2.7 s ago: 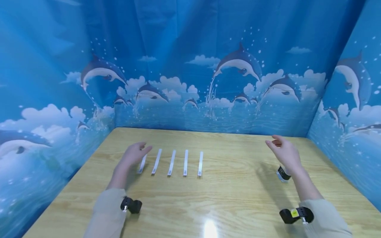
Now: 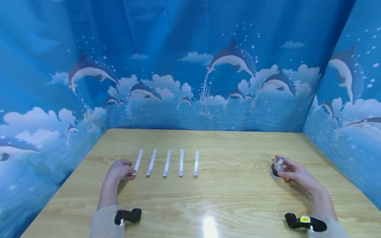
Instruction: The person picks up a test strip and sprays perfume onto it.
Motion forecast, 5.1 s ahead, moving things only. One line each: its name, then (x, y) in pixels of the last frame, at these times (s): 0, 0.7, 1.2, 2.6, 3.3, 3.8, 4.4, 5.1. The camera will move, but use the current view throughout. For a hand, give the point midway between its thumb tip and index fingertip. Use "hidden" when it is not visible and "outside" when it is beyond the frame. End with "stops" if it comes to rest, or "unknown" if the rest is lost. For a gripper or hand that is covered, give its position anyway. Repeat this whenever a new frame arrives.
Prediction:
white paper test strip: (138, 162) (137, 162) (136, 158) (141, 151) (157, 149) (178, 150) (197, 153) (212, 156)
glass perfume bottle with black label: (277, 169) (276, 167) (278, 165) (273, 157) (267, 155) (264, 155) (257, 160) (247, 164)
left hand: (131, 169) (129, 168) (128, 165) (137, 158) (153, 157) (174, 158) (192, 161) (205, 164)
right hand: (276, 164) (275, 162) (278, 160) (274, 153) (265, 149) (262, 147) (253, 151) (241, 156)

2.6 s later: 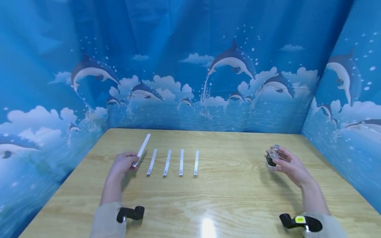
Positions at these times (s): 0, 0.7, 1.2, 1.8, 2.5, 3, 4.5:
white paper test strip: (142, 150) (157, 148) (178, 150) (197, 153) (211, 156) (215, 157) (215, 157)
glass perfume bottle with black label: (272, 157) (266, 155) (263, 155) (256, 159) (246, 163) stops
left hand: (137, 157) (153, 156) (174, 158) (193, 161) (205, 164) (209, 164) (209, 163)
right hand: (273, 153) (264, 149) (261, 147) (252, 151) (241, 156) stops

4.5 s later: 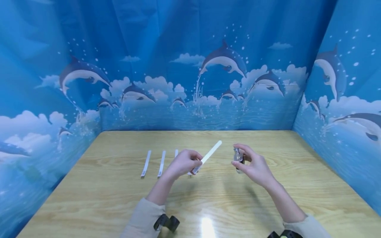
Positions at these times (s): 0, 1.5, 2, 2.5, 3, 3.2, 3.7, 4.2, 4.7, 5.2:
white paper test strip: (208, 156) (204, 156) (203, 156) (203, 154) (201, 153) (200, 153) (191, 151) (173, 147) (153, 145) (139, 149)
left hand: (202, 163) (200, 162) (199, 162) (198, 161) (197, 160) (195, 160) (185, 159) (169, 155) (150, 152) (136, 156)

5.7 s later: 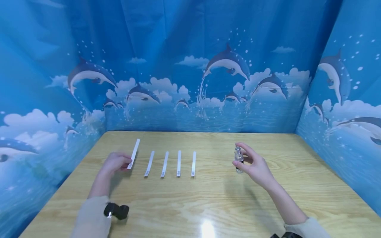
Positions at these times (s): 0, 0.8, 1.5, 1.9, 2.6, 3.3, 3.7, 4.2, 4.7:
white paper test strip: (134, 154) (129, 160) (132, 161) (136, 159) stops
left hand: (131, 161) (126, 169) (127, 170) (122, 170) (129, 167) (144, 170) stops

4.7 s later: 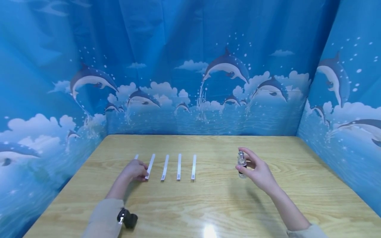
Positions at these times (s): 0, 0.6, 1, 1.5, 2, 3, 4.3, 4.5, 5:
white paper test strip: (151, 166) (151, 159) (153, 157) (161, 154) (171, 157) (191, 164) (208, 169) stops
glass perfume bottle with black label: (242, 165) (241, 165) (241, 164) (241, 165) (240, 165) (237, 167) (236, 170) stops
left hand: (147, 174) (145, 168) (149, 166) (158, 164) (166, 166) (185, 172) (202, 178) stops
right hand: (237, 157) (236, 157) (236, 157) (236, 158) (235, 158) (232, 160) (230, 163) stops

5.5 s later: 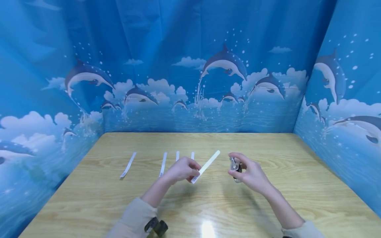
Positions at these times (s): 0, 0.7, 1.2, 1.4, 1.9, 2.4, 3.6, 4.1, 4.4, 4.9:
white paper test strip: (206, 166) (205, 166) (206, 166) (205, 167) (205, 166) (203, 165) (187, 157) (171, 154) (163, 154) (152, 154)
left hand: (199, 174) (200, 174) (200, 174) (200, 174) (199, 174) (199, 173) (184, 166) (168, 162) (160, 161) (150, 162)

